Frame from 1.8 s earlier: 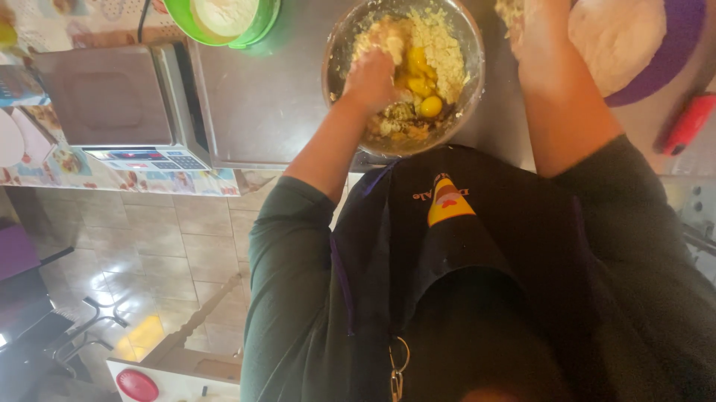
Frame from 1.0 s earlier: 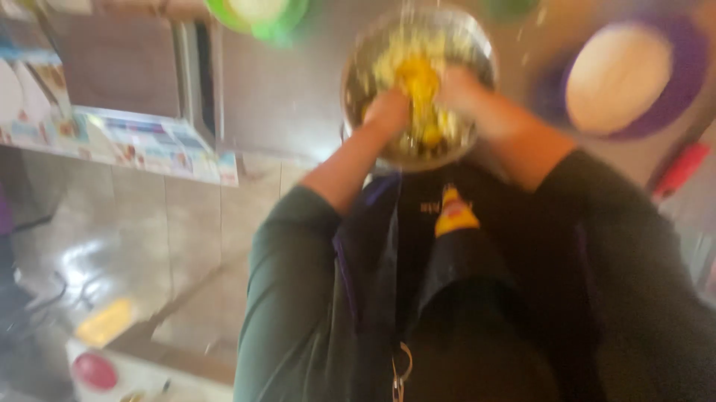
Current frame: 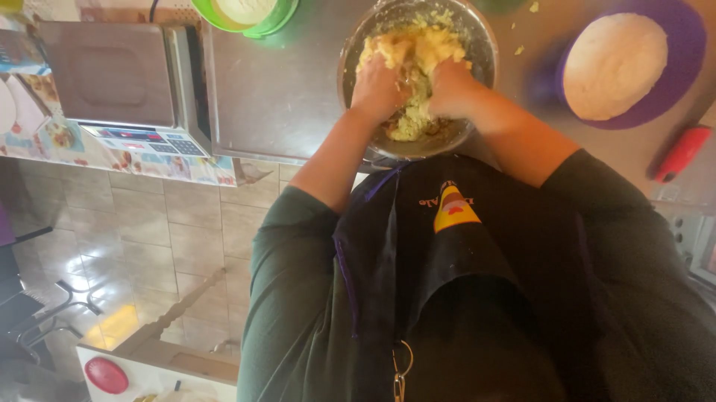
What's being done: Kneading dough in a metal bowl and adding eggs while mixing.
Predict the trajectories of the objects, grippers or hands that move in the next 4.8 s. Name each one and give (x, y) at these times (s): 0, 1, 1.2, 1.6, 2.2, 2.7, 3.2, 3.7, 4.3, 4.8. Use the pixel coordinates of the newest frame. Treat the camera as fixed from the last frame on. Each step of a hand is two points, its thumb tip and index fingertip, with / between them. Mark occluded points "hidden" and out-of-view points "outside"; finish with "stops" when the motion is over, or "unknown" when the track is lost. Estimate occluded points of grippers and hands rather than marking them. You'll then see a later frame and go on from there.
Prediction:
yellow dough mixture: (416, 76) (422, 98) (423, 87) (420, 78) (420, 91) (422, 75) (419, 84) (420, 81) (418, 77) (416, 73)
left hand: (403, 94)/(389, 72) (397, 63)/(400, 54) (398, 126)/(394, 116) (406, 93)/(404, 88) (401, 48)/(402, 60) (411, 89)/(407, 86) (413, 66)/(390, 43) (400, 58)/(411, 65) (393, 77)/(386, 71) (407, 67)/(418, 75)
right hand: (434, 109)/(432, 65) (418, 76)/(419, 66) (448, 124)/(448, 107) (443, 95)/(441, 86) (411, 81)/(412, 63) (442, 94)/(440, 86) (428, 49)/(445, 32) (418, 45)/(419, 50) (428, 54)/(444, 36) (422, 55)/(425, 65)

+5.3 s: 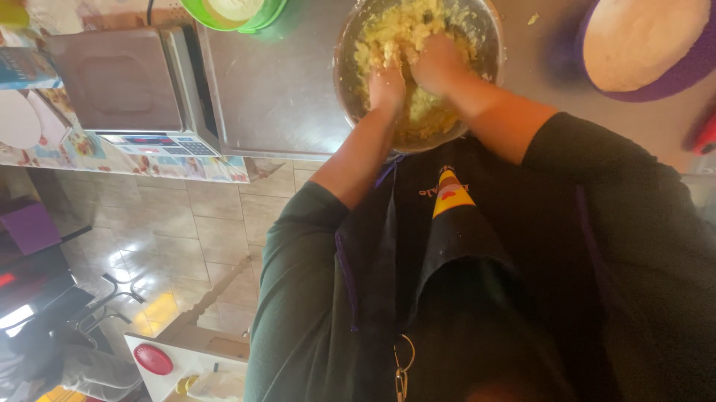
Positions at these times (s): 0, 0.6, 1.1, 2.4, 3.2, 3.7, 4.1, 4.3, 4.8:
yellow dough mixture: (412, 67) (414, 65) (413, 73) (411, 67) (407, 84) (409, 81) (411, 90) (413, 92) (402, 60)
metal mixing bowl: (418, 70) (417, 75) (415, 75) (410, 69) (406, 80) (407, 74) (406, 80) (407, 83) (408, 72)
left hand: (391, 61)/(379, 50) (398, 56)/(400, 61) (416, 64)/(406, 65) (394, 89)/(387, 69) (397, 93)/(397, 89) (398, 78)/(393, 44) (413, 78)/(397, 60) (405, 80)/(392, 52) (384, 122)/(376, 115)
right hand: (417, 57)/(424, 58) (427, 67)/(416, 44) (434, 50)/(436, 44) (434, 57)/(430, 43) (434, 73)/(428, 51) (435, 76)/(428, 50) (429, 73)/(431, 57) (429, 76)/(428, 66) (451, 94)/(447, 90)

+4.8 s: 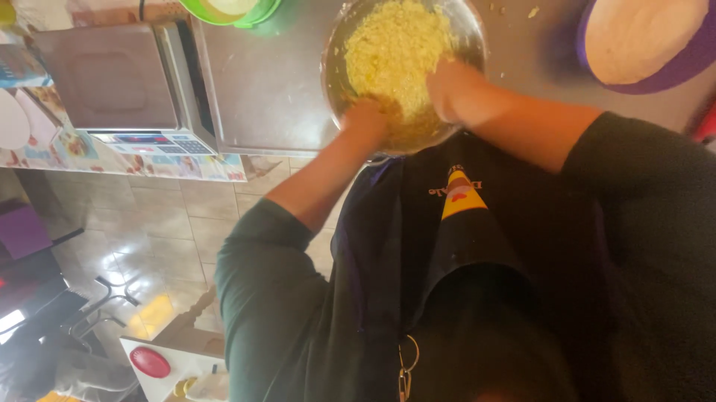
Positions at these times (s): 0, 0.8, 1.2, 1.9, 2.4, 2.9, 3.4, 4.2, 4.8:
yellow dough mixture: (398, 58) (397, 49) (400, 61) (406, 77) (405, 88) (402, 74) (403, 75) (399, 61) (402, 71)
left hand: (381, 120)/(372, 113) (408, 110)/(406, 109) (406, 106)/(394, 98) (393, 80)/(384, 56) (386, 87)/(387, 75) (365, 95)/(350, 73) (412, 107)/(405, 102) (396, 72)/(408, 77) (405, 84)/(412, 46)
right hand: (448, 92)/(443, 88) (431, 95)/(412, 77) (428, 79)/(414, 53) (425, 61)/(421, 26) (424, 84)/(407, 42) (459, 91)/(441, 63) (438, 66)/(430, 57) (417, 67)/(417, 67) (439, 79)/(445, 63)

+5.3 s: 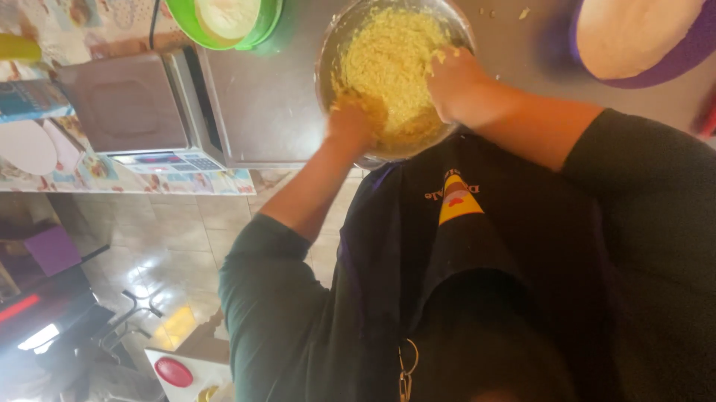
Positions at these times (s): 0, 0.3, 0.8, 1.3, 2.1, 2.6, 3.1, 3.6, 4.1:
yellow dough mixture: (396, 71) (397, 68) (399, 65) (403, 82) (405, 91) (400, 86) (398, 73) (401, 70) (388, 65)
left hand: (363, 117)/(360, 102) (425, 117)/(415, 127) (389, 98)/(391, 88) (399, 93)/(389, 89) (386, 89)/(377, 59) (389, 105)/(388, 84) (407, 131)/(402, 129) (400, 110)/(388, 97) (418, 96)/(419, 85)
right hand: (450, 97)/(441, 78) (450, 93)/(446, 80) (439, 92)/(424, 75) (424, 77)/(421, 74) (423, 80)/(419, 58) (430, 69)/(421, 51) (432, 106)/(432, 104) (447, 110)/(422, 68) (435, 118)/(433, 103)

